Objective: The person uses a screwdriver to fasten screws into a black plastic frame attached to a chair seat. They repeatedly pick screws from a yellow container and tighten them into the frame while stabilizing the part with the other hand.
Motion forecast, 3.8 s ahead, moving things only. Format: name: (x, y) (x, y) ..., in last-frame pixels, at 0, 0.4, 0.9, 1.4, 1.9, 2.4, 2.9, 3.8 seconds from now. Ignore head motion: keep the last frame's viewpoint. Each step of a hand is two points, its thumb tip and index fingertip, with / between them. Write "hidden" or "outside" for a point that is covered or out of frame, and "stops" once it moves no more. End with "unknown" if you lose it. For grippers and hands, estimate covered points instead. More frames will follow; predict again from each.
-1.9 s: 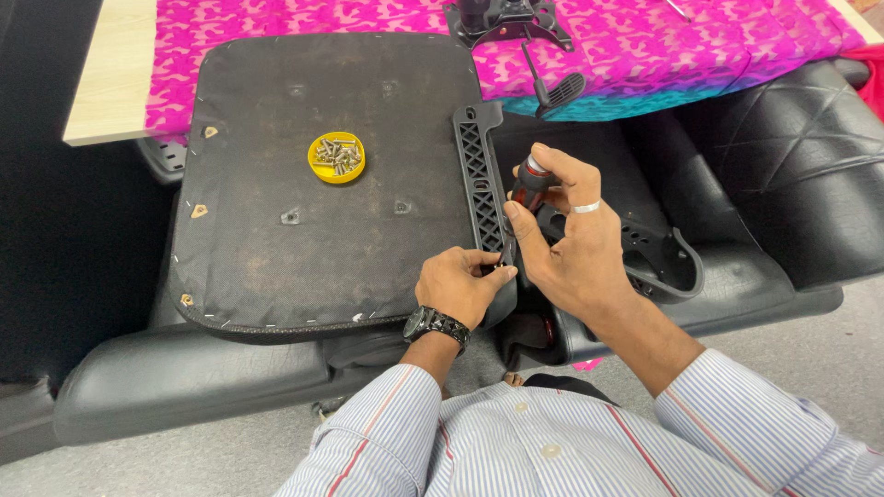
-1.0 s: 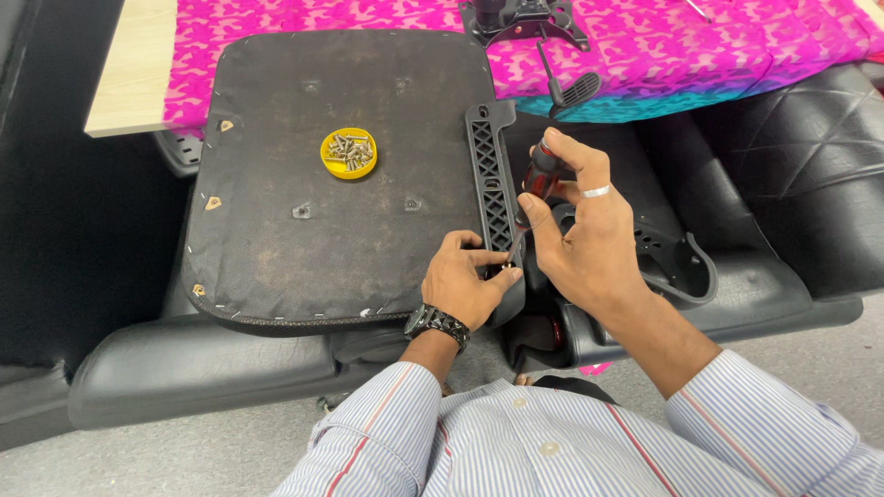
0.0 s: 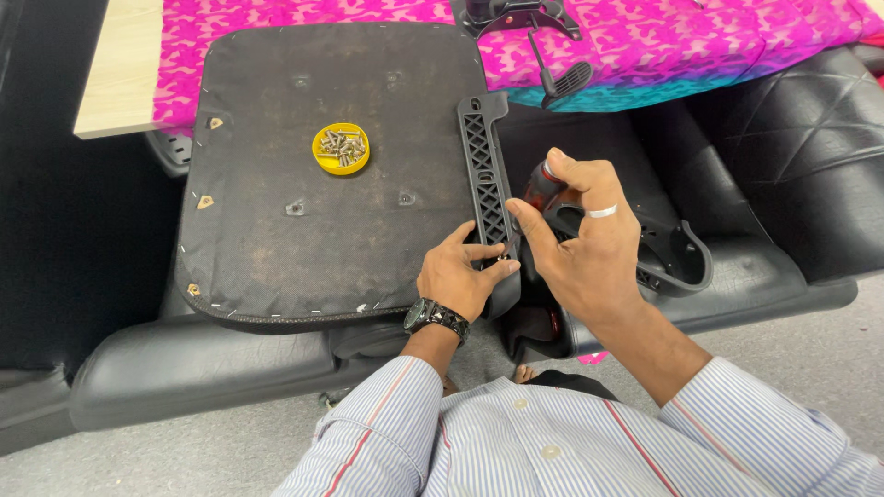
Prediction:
red and black screwdriver: (540, 191) (549, 181) (551, 188) (540, 178) (537, 173) (547, 183) (551, 185) (538, 186)
left hand: (517, 268)/(499, 247) (515, 268)/(498, 247) (513, 268)/(498, 246) (518, 282)/(497, 244) (518, 282)/(499, 242) (519, 279)/(499, 244) (516, 317)/(502, 240) (514, 317)/(495, 246)
right hand: (518, 203)/(553, 157) (529, 192)/(569, 147) (532, 201)/(572, 157) (524, 183)/(558, 141) (530, 193)/(554, 141) (528, 196)/(567, 138) (527, 201)/(575, 145) (524, 206)/(558, 145)

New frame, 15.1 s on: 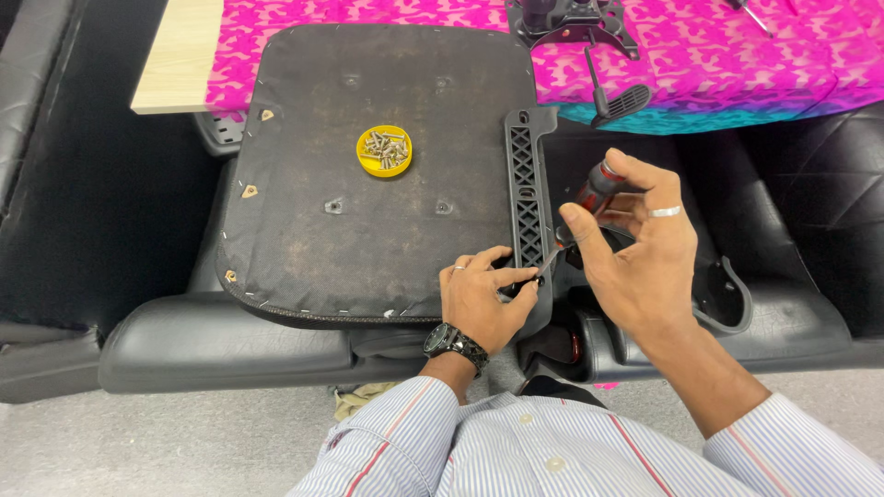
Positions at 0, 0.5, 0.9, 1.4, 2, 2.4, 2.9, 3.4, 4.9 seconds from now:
red and black screwdriver: (590, 200) (590, 201) (594, 204) (594, 202) (579, 210) (588, 212) (590, 216) (594, 222) (583, 207)
right hand: (569, 212)/(613, 159) (577, 211)/(617, 154) (581, 215)/(626, 164) (578, 212)/(623, 163) (566, 225)/(602, 171) (573, 219)/(616, 172) (574, 227)/(618, 187) (576, 233)/(624, 192) (562, 219)/(604, 170)

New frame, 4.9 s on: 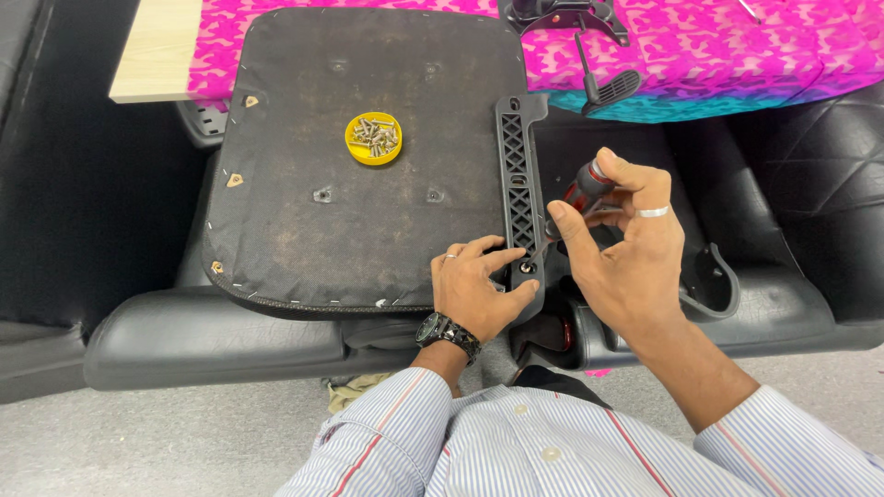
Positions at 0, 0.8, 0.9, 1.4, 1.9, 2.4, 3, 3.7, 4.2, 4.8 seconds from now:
left hand: (533, 288)/(520, 255) (532, 288)/(519, 255) (532, 288)/(520, 254) (533, 289)/(521, 257) (535, 289)/(522, 256) (534, 289)/(523, 256) (533, 290)/(520, 257) (534, 291)/(521, 259) (543, 319)/(521, 239) (541, 320)/(519, 238)
right hand: (557, 208)/(601, 158) (575, 199)/(615, 151) (583, 207)/(620, 157) (558, 207)/(601, 156) (561, 209)/(608, 165) (567, 204)/(612, 159) (573, 203)/(611, 149) (568, 210)/(615, 154) (571, 211)/(625, 150) (564, 203)/(608, 145)

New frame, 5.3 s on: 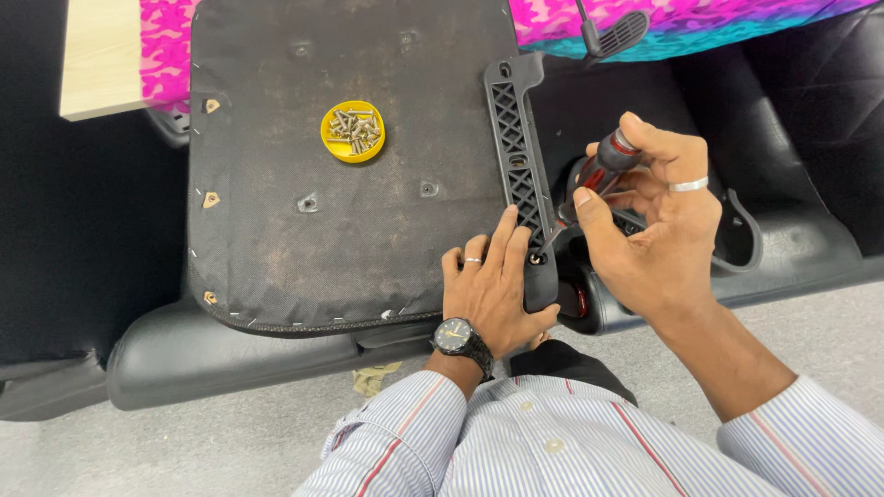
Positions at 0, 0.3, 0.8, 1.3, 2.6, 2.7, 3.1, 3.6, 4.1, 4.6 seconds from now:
red and black screwdriver: (594, 177) (593, 174) (597, 177) (595, 176) (594, 200) (600, 200) (595, 204) (597, 205) (599, 201) (598, 196)
small silver screw: (535, 258) (536, 259) (536, 260) (536, 263) (535, 269) stops
right hand: (582, 195)/(630, 132) (583, 191)/(629, 130) (587, 194)/(634, 133) (583, 196)/(630, 127) (574, 218)/(617, 161) (582, 220)/(628, 160) (578, 223)/(625, 160) (580, 223)/(631, 162) (584, 220)/(632, 157) (581, 214)/(632, 153)

